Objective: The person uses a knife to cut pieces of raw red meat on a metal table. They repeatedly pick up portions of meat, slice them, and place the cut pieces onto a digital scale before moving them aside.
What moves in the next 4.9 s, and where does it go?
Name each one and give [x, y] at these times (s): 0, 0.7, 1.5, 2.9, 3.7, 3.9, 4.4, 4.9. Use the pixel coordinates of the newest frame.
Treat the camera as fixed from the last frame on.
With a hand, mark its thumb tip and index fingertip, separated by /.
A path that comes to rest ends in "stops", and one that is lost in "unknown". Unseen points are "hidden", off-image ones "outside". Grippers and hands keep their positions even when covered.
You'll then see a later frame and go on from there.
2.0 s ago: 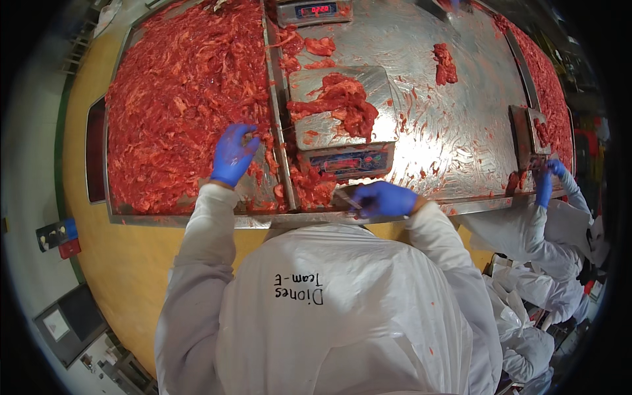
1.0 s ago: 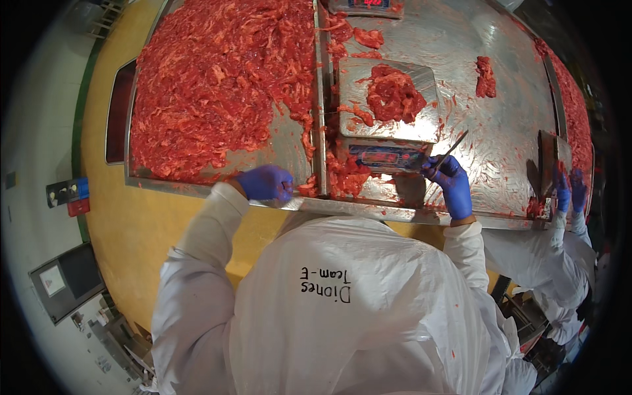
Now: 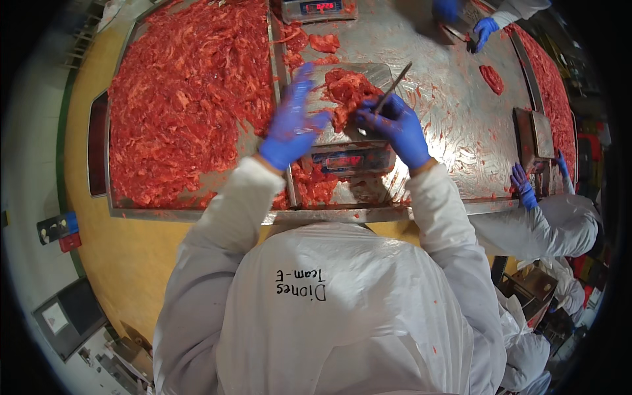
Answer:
metal scissors: [389, 92] [338, 130] hidden [417, 162] [358, 140] [357, 145] [351, 145] [337, 127]
raw meat portion: [351, 94] [356, 96] [432, 59] stops
raw meat portion: hidden hidden hidden [282, 155] [352, 106] stops
left hand: [329, 122]/[318, 77] [316, 131]/[311, 131] [225, 137]/[213, 116] [287, 167]/[306, 155] [319, 106]/[322, 99] [318, 136]/[320, 132] [306, 127]/[310, 123] [309, 119]/[314, 115]
right hand: [366, 119]/[365, 107] [343, 147]/[336, 153] [416, 84]/[426, 73] [406, 179]/[420, 165] [362, 152]/[356, 141] [363, 166]/[355, 165] [360, 155]/[349, 158] [347, 137]/[334, 143]

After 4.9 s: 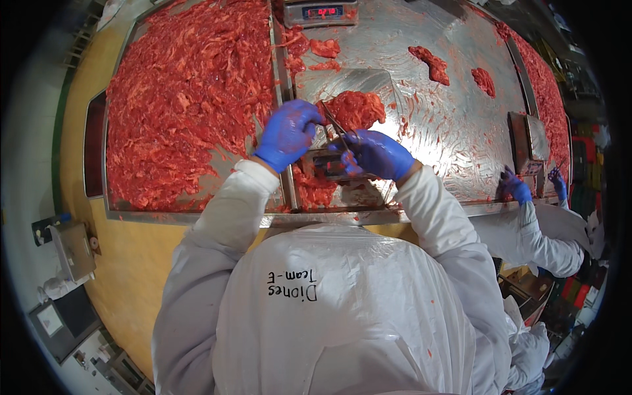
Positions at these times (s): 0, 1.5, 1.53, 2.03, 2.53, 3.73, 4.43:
metal scissors: [338, 131] [393, 104] [402, 108] [430, 117] [446, 123] [425, 148] [311, 205]
raw meat portion: [355, 111] [347, 120] [346, 119] [421, 162] hidden [474, 112] [474, 112]
left hand: [310, 123]/[315, 119] [330, 141]/[308, 82] [325, 142]/[305, 83] [408, 170]/[405, 124] [294, 76]/[288, 58] [275, 147]/[274, 134] [259, 203]/[263, 197]
right hand: [348, 140]/[334, 147] [383, 107]/[384, 96] [398, 109]/[398, 102] [444, 149]/[425, 143] [434, 125]/[457, 122] [411, 160]/[427, 142] [326, 221]/[320, 205]

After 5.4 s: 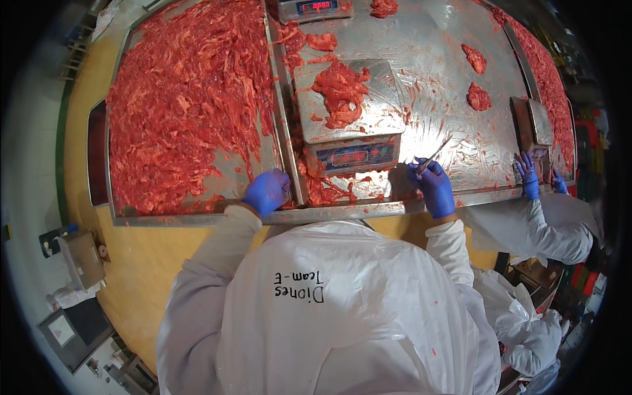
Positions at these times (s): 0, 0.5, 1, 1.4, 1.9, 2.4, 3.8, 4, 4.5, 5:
metal scissors: [433, 158] [338, 182] [402, 184] [367, 159] [380, 190] [406, 91] [384, 177] [372, 143] [373, 168] [385, 157]
left hand: [283, 192]/[285, 185] [278, 158]/[278, 156] [274, 182]/[276, 174] [282, 172]/[286, 164] [281, 162]/[283, 151] [300, 131]/[295, 116] [244, 136]/[233, 111] [306, 94]/[306, 61] [286, 188]/[285, 178] [325, 143]/[330, 133]
right hand: [422, 166]/[419, 160] [344, 197]/[340, 186] [403, 197]/[397, 186] [363, 167]/[360, 152] [389, 200]/[384, 196] [384, 117]/[384, 103] [385, 188]/[384, 180] [376, 150]/[371, 140] [370, 186]/[368, 175] [378, 177]/[377, 164]

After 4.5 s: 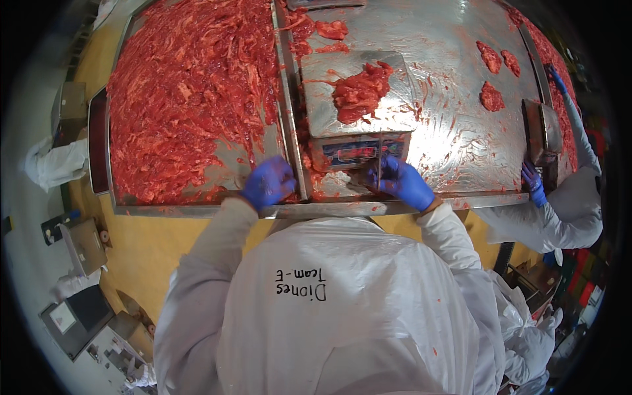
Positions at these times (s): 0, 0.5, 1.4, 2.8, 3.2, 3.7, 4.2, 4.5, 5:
metal scissors: [379, 164] [393, 154] [321, 161] [426, 121] [427, 121] [425, 130] stops
left hand: [289, 181]/[288, 171] [330, 138]/[336, 128] [300, 111]/[292, 73] [264, 56]/[259, 46] [228, 157]/[221, 143] [200, 151]/[194, 144] [267, 76]/[268, 58] [266, 49]/[263, 26] [336, 48]/[351, 38]
right hand: [376, 183]/[374, 171] [385, 174]/[384, 160] [328, 159]/[319, 133] [419, 131]/[416, 131] [423, 129]/[420, 131] [423, 138]/[419, 138] stops

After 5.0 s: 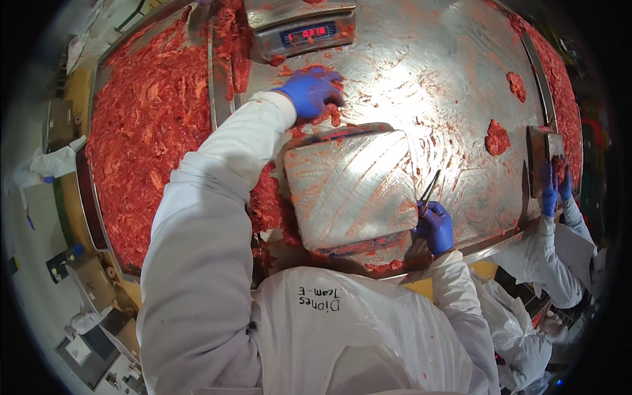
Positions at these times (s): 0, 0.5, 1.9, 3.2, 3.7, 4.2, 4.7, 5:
metal scissors: [428, 194] [426, 190] [400, 204] [486, 218] [441, 222] [424, 232] [429, 231] [438, 231]
raw meat portion: hidden [294, 240] [362, 210] [355, 198] stops
left hand: [324, 103]/[340, 88] [285, 234]/[282, 231] [330, 220]/[334, 204] [289, 186]/[284, 167] [286, 244]/[284, 240] [301, 281]/[298, 273] [287, 213]/[289, 195] [280, 230]/[276, 229]
right hand: [422, 208]/[420, 205] [423, 203]/[419, 200] [393, 231]/[393, 212] [470, 241]/[471, 224] [432, 242]/[435, 231] [415, 251]/[417, 240] [419, 252]/[421, 240] [428, 248]/[429, 238]

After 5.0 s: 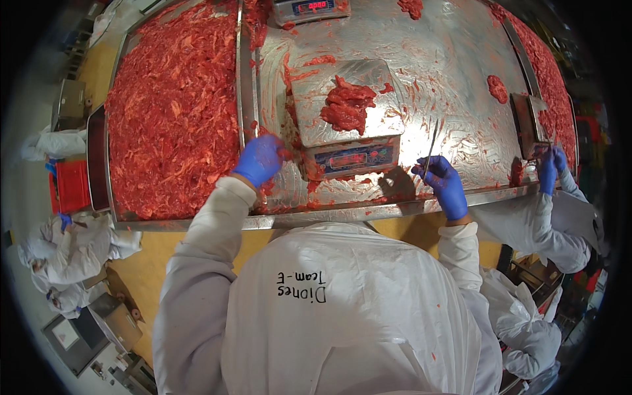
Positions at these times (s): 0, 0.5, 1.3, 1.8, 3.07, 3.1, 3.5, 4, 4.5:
metal scissors: [430, 154] [427, 152] [426, 103] [462, 120] [404, 88] [397, 82] [406, 77] [362, 200] [376, 88]
digital scale: [349, 117] [349, 117] [354, 116] [397, 126] [355, 116] [345, 114] [312, 116] stops
raw meat portion: [348, 106] [348, 106] [376, 104] [419, 124] [362, 103] [351, 102] [317, 103] stops
left hand: [281, 155]/[277, 155] [274, 119]/[271, 105] [329, 119]/[320, 90] [311, 73]/[291, 59] [308, 217]/[303, 207] [304, 217]/[301, 208] [281, 194]/[286, 191] [263, 188]/[268, 185] [274, 123]/[279, 111]
right hand: [422, 171]/[423, 164] [419, 169]/[421, 162] [413, 116]/[416, 109] [450, 133]/[453, 129] [408, 95]/[413, 88] [398, 92]/[403, 84] [392, 95]/[398, 88] [370, 207]/[369, 195] [368, 117]/[362, 105]

